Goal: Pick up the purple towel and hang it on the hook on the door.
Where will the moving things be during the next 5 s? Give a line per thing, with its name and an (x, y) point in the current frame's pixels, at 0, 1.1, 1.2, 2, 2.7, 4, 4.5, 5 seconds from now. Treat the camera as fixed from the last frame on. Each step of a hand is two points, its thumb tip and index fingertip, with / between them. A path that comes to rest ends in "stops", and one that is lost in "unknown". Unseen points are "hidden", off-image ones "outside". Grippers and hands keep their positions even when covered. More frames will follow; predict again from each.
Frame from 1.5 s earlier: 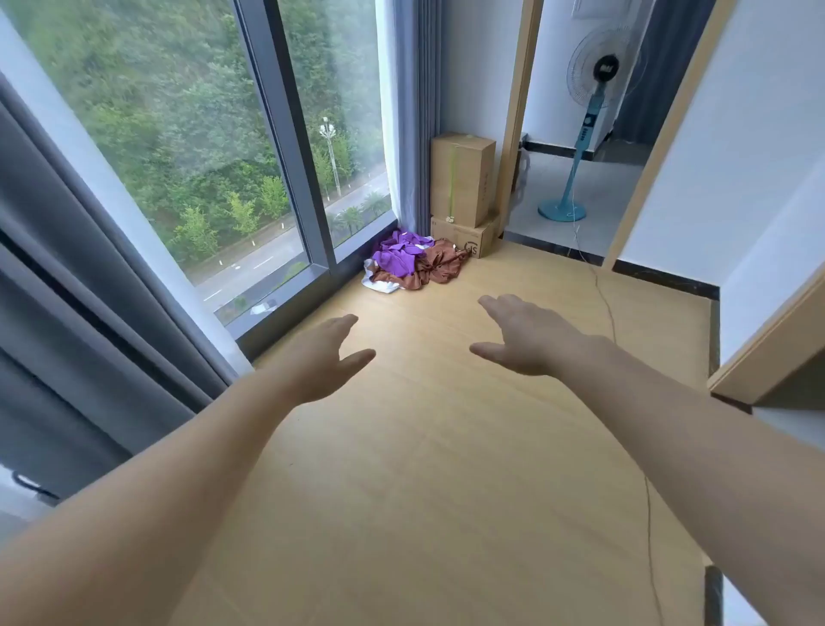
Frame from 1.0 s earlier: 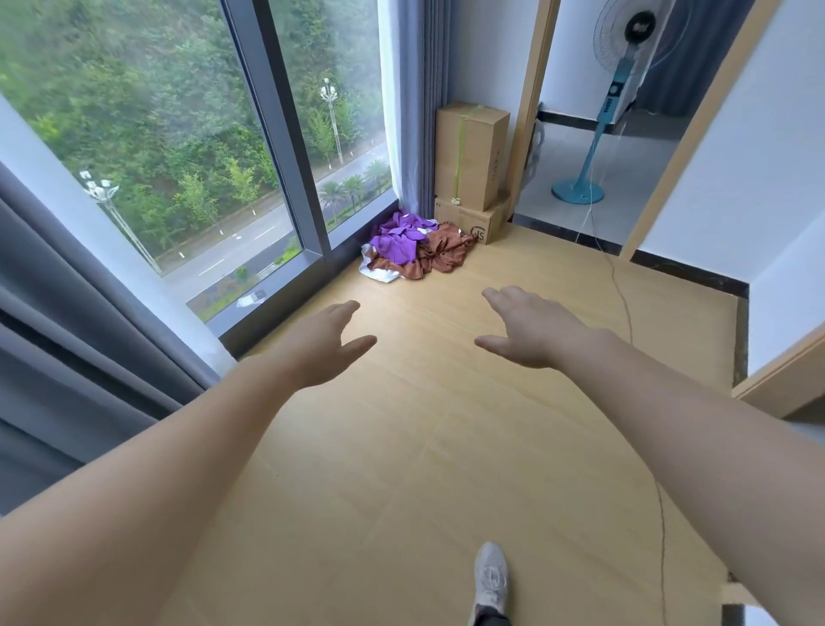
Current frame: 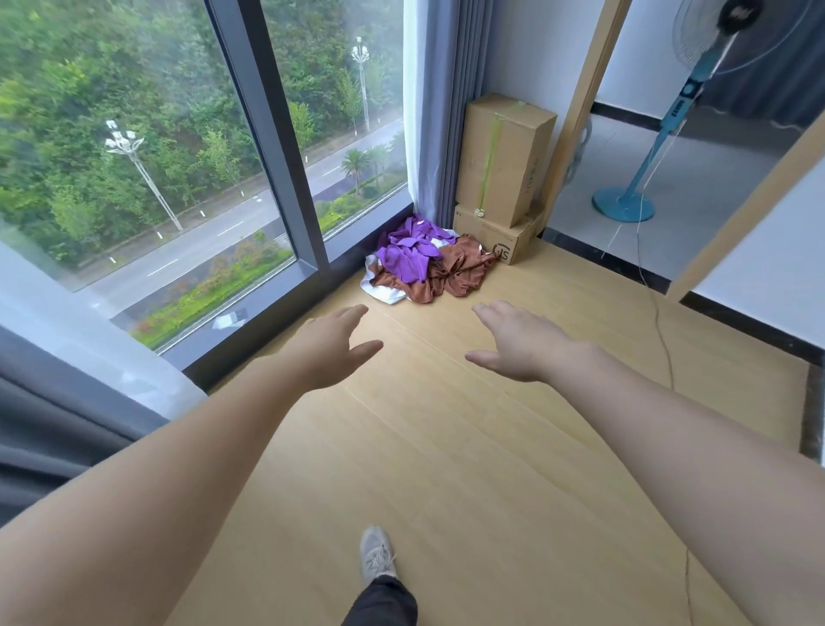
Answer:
left hand: (382, 339)/(366, 302) (406, 191)/(396, 179) (410, 186)/(400, 174) (381, 139)/(376, 140) (402, 126)/(397, 125) (386, 204)/(384, 202) (385, 234)/(384, 231) (385, 230)/(384, 228)
right hand: (464, 352)/(473, 303) (460, 198)/(464, 183) (462, 191)/(465, 178) (420, 148)/(426, 139) (434, 132)/(437, 128) (412, 214)/(414, 212) (410, 245)/(408, 245) (415, 234)/(412, 237)

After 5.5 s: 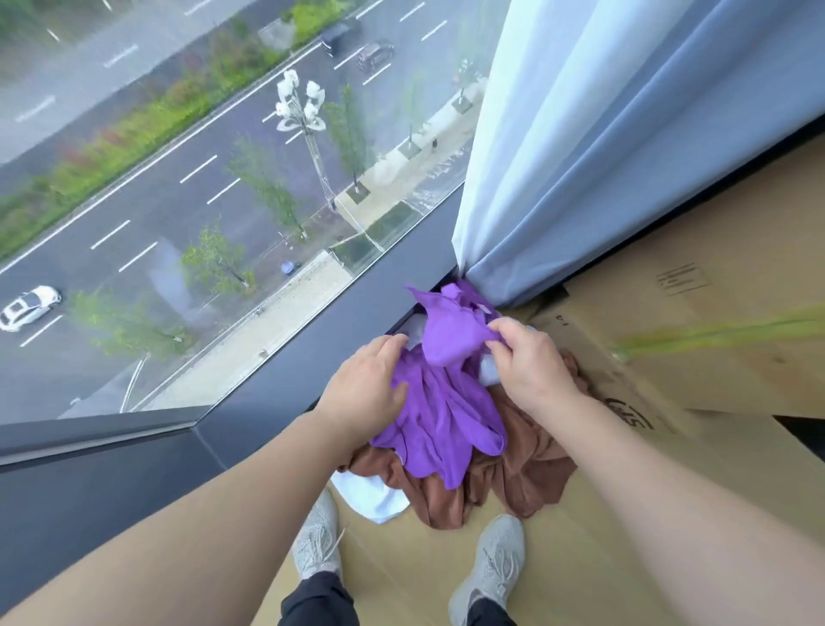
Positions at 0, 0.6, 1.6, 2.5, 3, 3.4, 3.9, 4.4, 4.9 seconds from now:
purple towel: (451, 325) (558, 347) hidden hidden hidden hidden hidden hidden hidden

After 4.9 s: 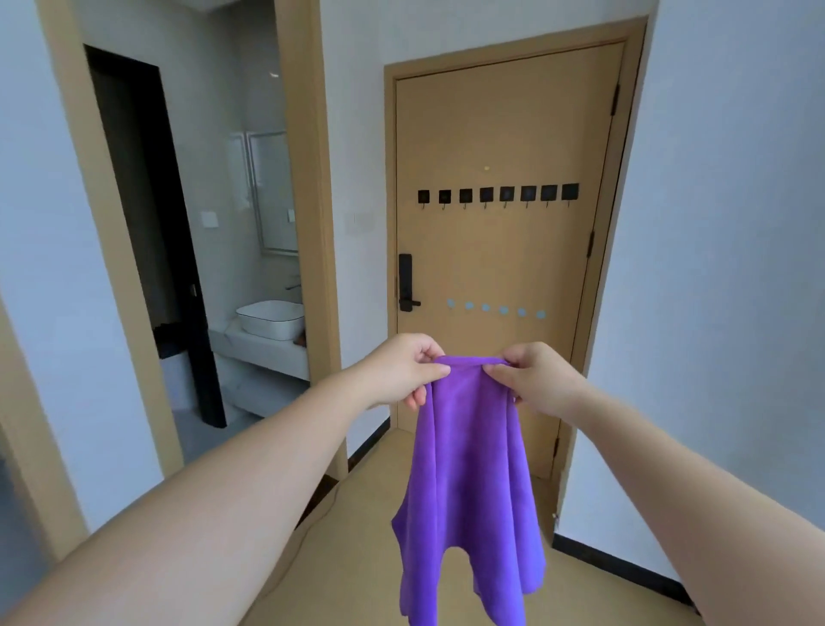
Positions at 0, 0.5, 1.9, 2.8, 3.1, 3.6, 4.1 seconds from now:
purple towel: (468, 478) (474, 403) (433, 292) (411, 263) (415, 253) (418, 243) (423, 245)
left hand: (446, 365)/(445, 370) (446, 329)/(450, 328) (413, 249)/(420, 249) (402, 220)/(407, 221) (404, 212)/(410, 213) (409, 204)/(414, 205) (414, 208)/(419, 206)
right hand: (490, 365)/(500, 386) (492, 314)/(491, 327) (450, 252)/(442, 251) (427, 222)/(421, 222) (429, 214)/(422, 213) (432, 208)/(425, 202) (432, 208)/(427, 204)

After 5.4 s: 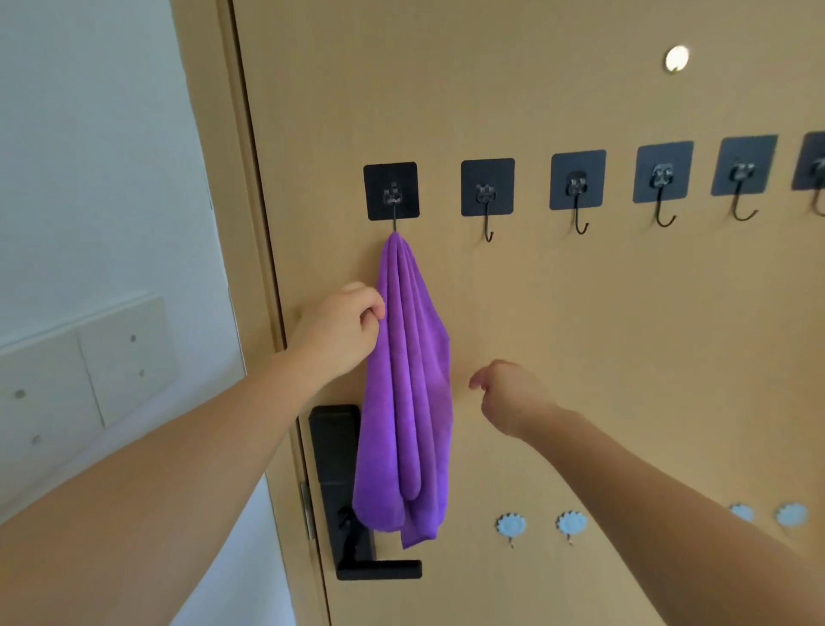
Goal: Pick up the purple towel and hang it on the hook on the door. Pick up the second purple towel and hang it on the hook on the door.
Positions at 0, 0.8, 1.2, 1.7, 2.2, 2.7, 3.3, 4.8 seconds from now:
left hand: (373, 310)/(382, 317) outside outside unknown
right hand: (500, 392)/(471, 378) outside outside unknown

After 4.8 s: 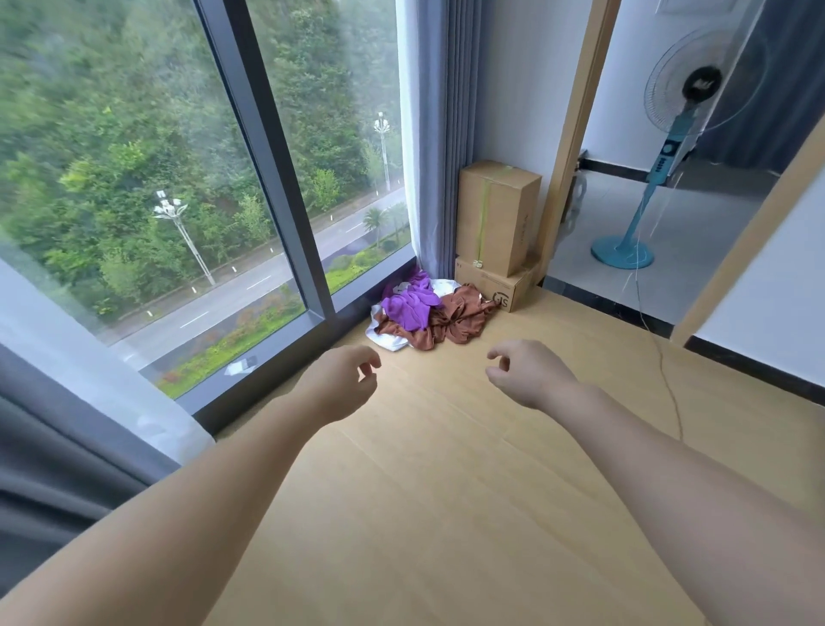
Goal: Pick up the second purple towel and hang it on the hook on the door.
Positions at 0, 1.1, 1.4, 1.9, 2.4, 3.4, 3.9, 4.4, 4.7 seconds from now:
purple towel: (411, 303) (411, 303) (411, 303) (411, 303) (411, 303) (411, 303) (411, 303) (410, 302) (407, 286)
left hand: (372, 371)/(380, 366) (384, 242)/(390, 242) (408, 221)/(414, 224) (401, 210)/(405, 212) (375, 194)/(380, 197) (399, 223)/(400, 229) (397, 274)/(399, 274) (395, 290)/(396, 294) (398, 283)/(399, 284)
right hand: (491, 364)/(487, 353) (451, 245)/(451, 248) (463, 221)/(462, 224) (454, 210)/(454, 215) (426, 201)/(426, 206) (443, 238)/(442, 241) (432, 288)/(433, 291) (433, 304)/(432, 306) (416, 288)/(419, 287)

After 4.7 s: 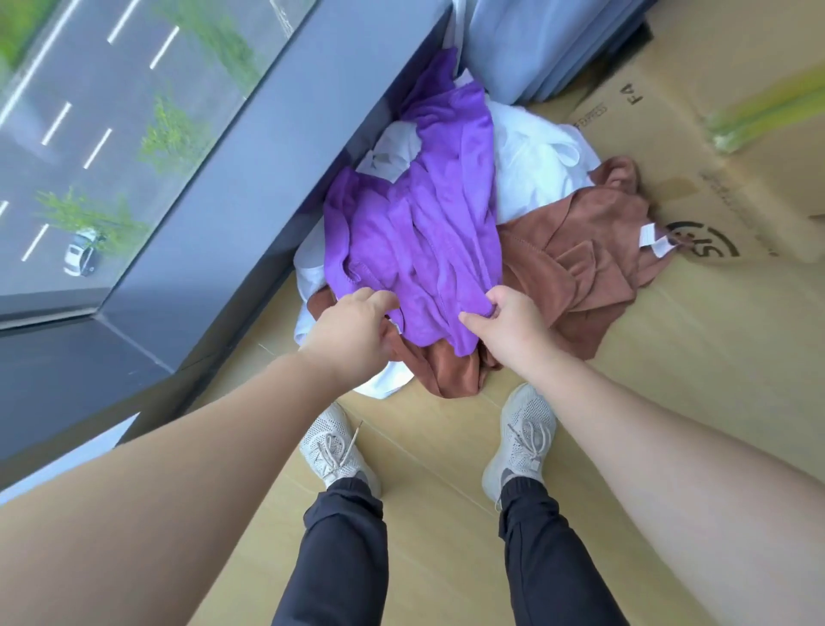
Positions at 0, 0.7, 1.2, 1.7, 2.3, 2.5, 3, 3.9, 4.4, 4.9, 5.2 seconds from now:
purple towel: (419, 232) (431, 288) hidden hidden hidden hidden hidden hidden hidden hidden hidden

